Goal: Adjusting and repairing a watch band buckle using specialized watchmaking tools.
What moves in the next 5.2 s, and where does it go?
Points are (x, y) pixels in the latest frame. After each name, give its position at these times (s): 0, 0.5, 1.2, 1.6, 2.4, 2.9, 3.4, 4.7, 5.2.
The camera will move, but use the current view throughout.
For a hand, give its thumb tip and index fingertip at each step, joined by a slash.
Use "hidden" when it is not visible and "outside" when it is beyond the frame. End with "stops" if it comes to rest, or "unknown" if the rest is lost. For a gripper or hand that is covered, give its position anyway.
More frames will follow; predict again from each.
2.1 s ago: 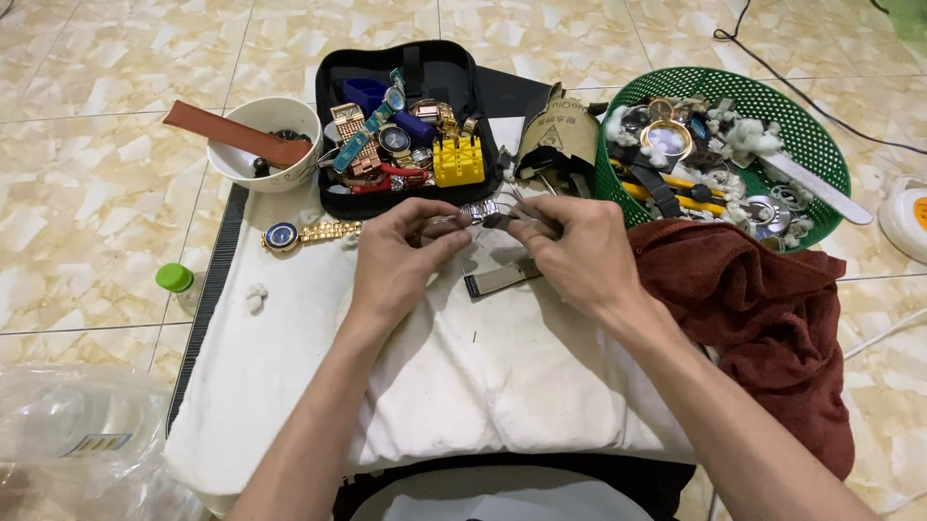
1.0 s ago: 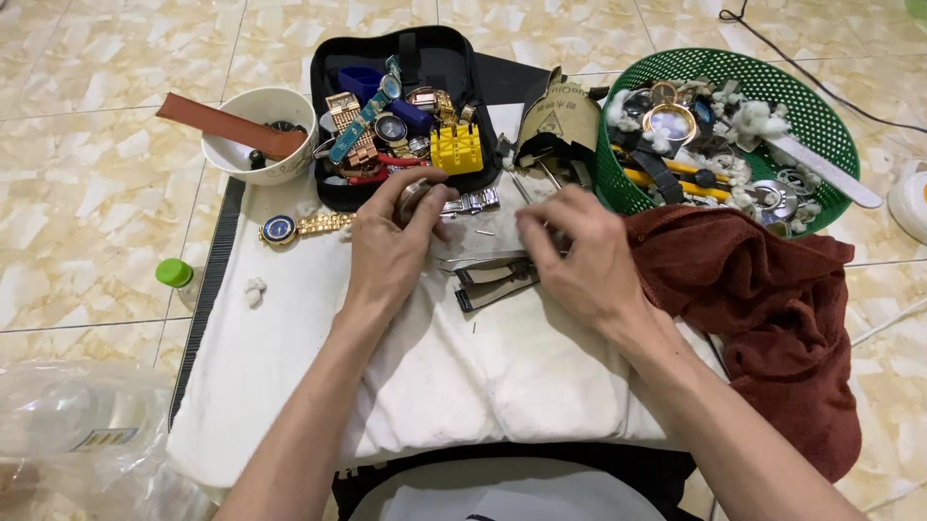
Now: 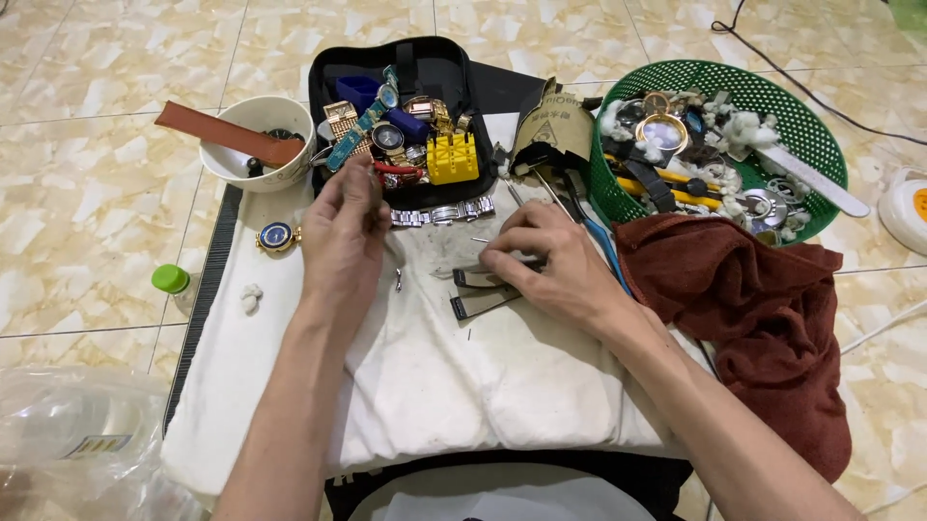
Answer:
silver watch case with white dial: (368, 200) (358, 198) (349, 211) (393, 187) (403, 207) (430, 199) (457, 210) (468, 207) (469, 213)
dark leather strap half with buckle: (478, 276) (486, 281) (473, 285) (472, 295) stops
leather strap half with holes: (488, 301) (479, 304) (508, 300) (522, 298) stops
small dark flat pry tool: (498, 155) (498, 155) (498, 155) (498, 155) (496, 161) (509, 205) (495, 208) (493, 216) (492, 215)
left hand: (353, 168)/(365, 159) (358, 174)/(366, 178) (350, 185)/(357, 189) (391, 160)/(408, 165) (396, 181)/(414, 181) (438, 194)/(449, 173) (473, 221)/(464, 198) (457, 191)/(467, 187) (457, 189)/(476, 190)
right hand: (492, 257)/(488, 256) (476, 320)/(474, 261) (456, 306)/(461, 260) (480, 247)/(476, 250) (488, 186)/(490, 169) (513, 219)/(504, 188) (499, 218)/(490, 195) (495, 220)/(490, 198) (491, 209)/(491, 193)

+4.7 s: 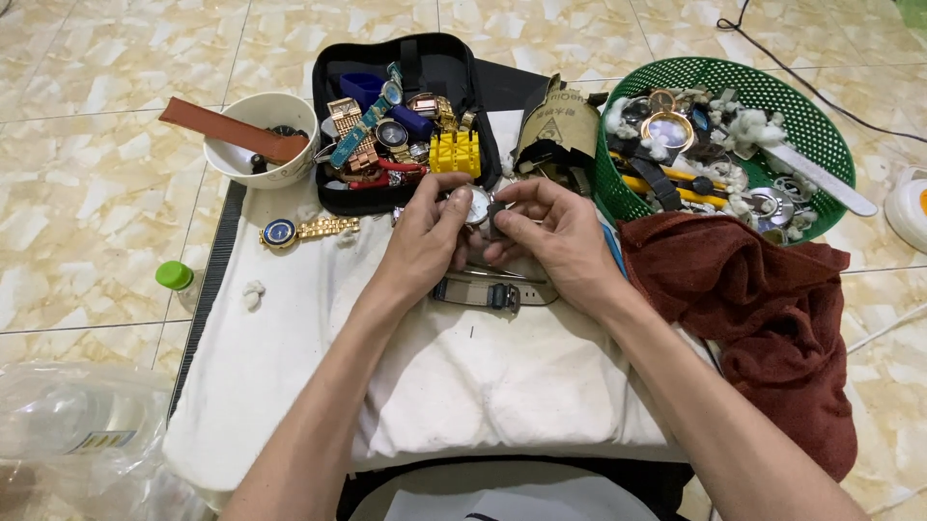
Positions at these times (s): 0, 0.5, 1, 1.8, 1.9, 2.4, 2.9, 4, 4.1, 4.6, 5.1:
right hand: (499, 219)/(494, 197) (495, 208)/(495, 191) (492, 206)/(488, 191) (486, 211)/(483, 200) (488, 209)/(484, 197) (490, 209)/(486, 197) (494, 206)/(490, 196) (497, 205)/(498, 200) (501, 197)/(503, 192) (516, 193)/(519, 187) (501, 208)/(503, 189)

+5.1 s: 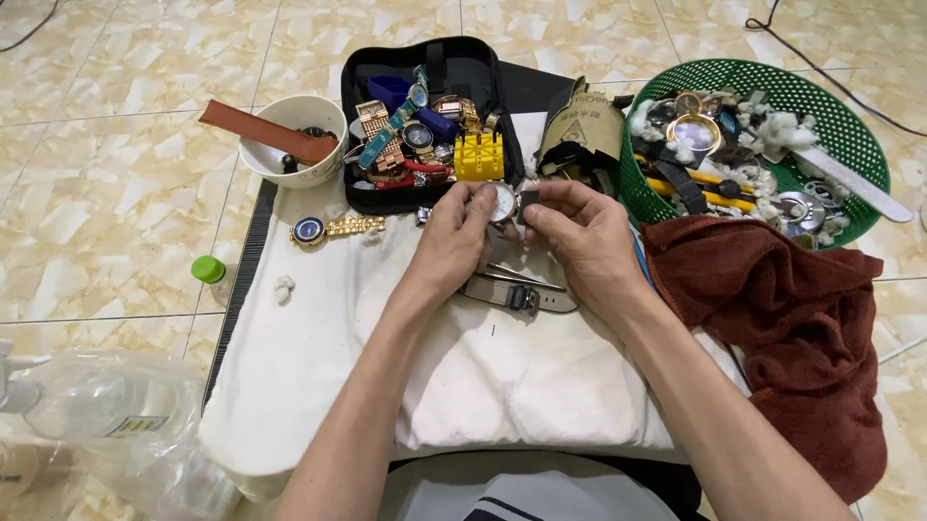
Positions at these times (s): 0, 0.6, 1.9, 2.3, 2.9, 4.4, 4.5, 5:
left hand: (492, 184)/(504, 196) (495, 198)/(493, 185) stops

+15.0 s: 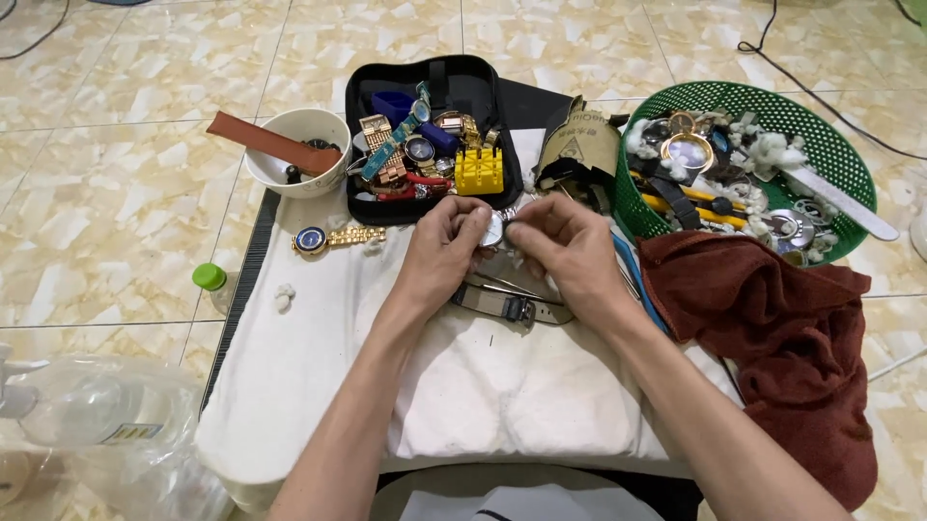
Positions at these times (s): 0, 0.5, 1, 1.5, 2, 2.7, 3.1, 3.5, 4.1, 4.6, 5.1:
silver watch case with white dial: (491, 229) (489, 229) (490, 230) (496, 228) (491, 226) (494, 216) (498, 217) (502, 231) stops
small dark flat pry tool: (508, 229) (505, 230) (505, 231) (524, 210) (516, 232) (521, 233) (514, 236) (511, 239) (521, 231) (523, 225) (517, 232)
left hand: (486, 208)/(494, 215) (484, 208)/(492, 212) (486, 211)/(492, 214) (491, 207)/(501, 206) (492, 207)/(476, 206) (487, 198)/(498, 190) (487, 182)/(504, 202) (497, 192)/(509, 204) (499, 216)/(510, 200) (522, 248)/(521, 197) (513, 231)/(519, 196)
right hand: (510, 230)/(511, 217) (507, 232)/(513, 221) (507, 232)/(512, 221) (528, 211)/(529, 205) (516, 231)/(520, 218) (523, 226)/(528, 221) (514, 232)/(519, 226) (512, 239)/(518, 229) (516, 227)/(523, 220) (524, 220)/(528, 212) (517, 225)/(516, 212)

